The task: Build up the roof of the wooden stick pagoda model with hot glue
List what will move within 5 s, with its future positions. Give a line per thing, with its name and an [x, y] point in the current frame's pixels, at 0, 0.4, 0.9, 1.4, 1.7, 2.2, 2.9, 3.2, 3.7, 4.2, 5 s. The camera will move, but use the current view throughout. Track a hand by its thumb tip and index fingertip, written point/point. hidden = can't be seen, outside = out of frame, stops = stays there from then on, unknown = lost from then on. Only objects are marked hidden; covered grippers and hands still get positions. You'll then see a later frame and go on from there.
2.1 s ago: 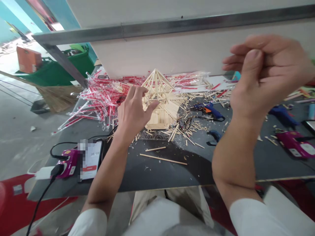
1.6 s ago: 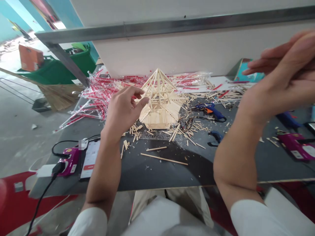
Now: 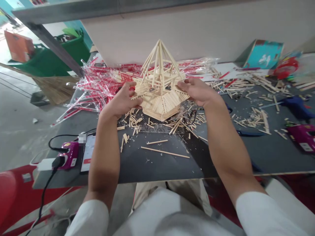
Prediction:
short wooden stick: [157, 142] [157, 142] [157, 142] [157, 142] [157, 142] [159, 131] [163, 110] [169, 111] [163, 106] [158, 101] [157, 103]
left hand: [144, 101]/[137, 85] [142, 94]/[139, 84] [143, 95]/[140, 88] [137, 90]/[134, 87] [135, 90]/[133, 89] [136, 95]/[132, 96] [160, 112]/[160, 107] [167, 111]/[166, 114] [159, 106]/[160, 110] [151, 102]/[154, 105] [151, 103]/[152, 106]
right hand: [177, 83]/[178, 85] [176, 87]/[184, 93] [179, 92]/[185, 101] [199, 101]/[205, 109] [164, 139]/[166, 148] [153, 140]/[152, 143] [173, 122]/[171, 121] [178, 116]/[178, 117] [225, 62]/[219, 81] [240, 73]/[229, 71] [221, 104]/[224, 99]

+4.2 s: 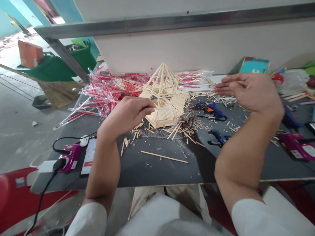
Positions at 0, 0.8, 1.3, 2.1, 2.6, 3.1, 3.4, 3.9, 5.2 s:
short wooden stick: [158, 108] [158, 109] [158, 105] [150, 89] [145, 87] stops
blue hot glue gun with orange trigger: [212, 109] [212, 109] [213, 101] [221, 61] [201, 73] [197, 75] [197, 75] [199, 74] [210, 57]
left hand: [153, 109]/[155, 111] [153, 109]/[153, 112] [150, 107]/[151, 110] [152, 101]/[148, 102] [149, 96]/[145, 99] stops
right hand: [230, 87]/[221, 84] [216, 112]/[219, 108] unknown

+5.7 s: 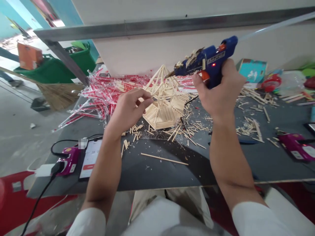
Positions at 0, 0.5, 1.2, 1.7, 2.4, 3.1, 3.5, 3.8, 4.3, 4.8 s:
short wooden stick: [148, 96] [149, 95] [148, 96] [149, 96] [148, 96] [148, 95] [153, 96] [158, 98] [151, 91] [164, 97]
blue hot glue gun with orange trigger: [209, 62] [203, 65] [198, 69] [196, 70] [195, 71] [208, 72] [210, 84] [212, 93] [215, 110] [215, 110]
left hand: [151, 101]/[151, 102] [151, 101]/[151, 100] [153, 101]/[154, 101] [153, 101]/[154, 102] [152, 103]/[155, 104] [153, 100]/[155, 99] [158, 102]/[158, 102] [163, 103]/[160, 104] [156, 91]/[150, 94] [155, 97]/[155, 99]
right hand: [197, 75]/[205, 72] [193, 78]/[201, 76] [191, 82]/[200, 81] [192, 84]/[197, 82] [190, 84]/[196, 83] [202, 86]/[212, 83] unknown

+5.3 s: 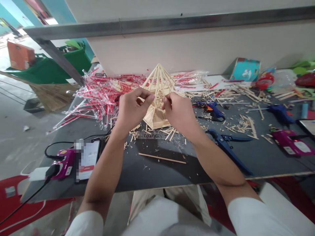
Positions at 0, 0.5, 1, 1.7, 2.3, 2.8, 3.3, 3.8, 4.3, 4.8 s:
left hand: [152, 98]/[152, 99] [153, 99]/[152, 100] [153, 99]/[154, 94] [157, 100]/[156, 93] [157, 101]/[155, 94] stops
right hand: [166, 99]/[164, 105] [164, 98]/[164, 108] [163, 97]/[165, 108] [163, 97]/[164, 108] [161, 97]/[163, 107] [164, 101]/[165, 111] [163, 101]/[164, 110] [164, 102]/[166, 108] [172, 104]/[176, 92] [169, 101]/[174, 99]

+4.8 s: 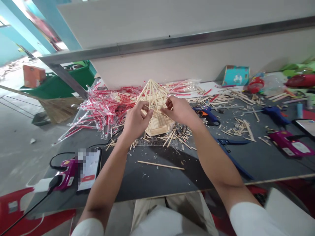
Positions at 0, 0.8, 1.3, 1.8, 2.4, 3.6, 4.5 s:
blue hot glue gun with orange trigger: [207, 115] [207, 115] [205, 112] [217, 73] [187, 74] [181, 76] [189, 118]
left hand: [152, 112]/[149, 106] [147, 111]/[147, 109] [152, 114]/[146, 105] [156, 116]/[146, 101] [154, 116]/[147, 100] [152, 114]/[146, 100] [150, 113]/[146, 104]
right hand: [163, 109]/[167, 107] [189, 108]/[197, 109] [203, 116]/[206, 117] [209, 91]/[216, 82] [183, 87]/[186, 78] [181, 88]/[182, 78] unknown

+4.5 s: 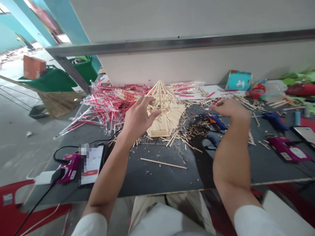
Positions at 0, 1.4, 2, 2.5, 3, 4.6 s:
left hand: [159, 111]/[155, 102] [152, 107]/[149, 101] [141, 104]/[139, 102] [138, 104]/[136, 102] [141, 106]/[139, 104] unknown

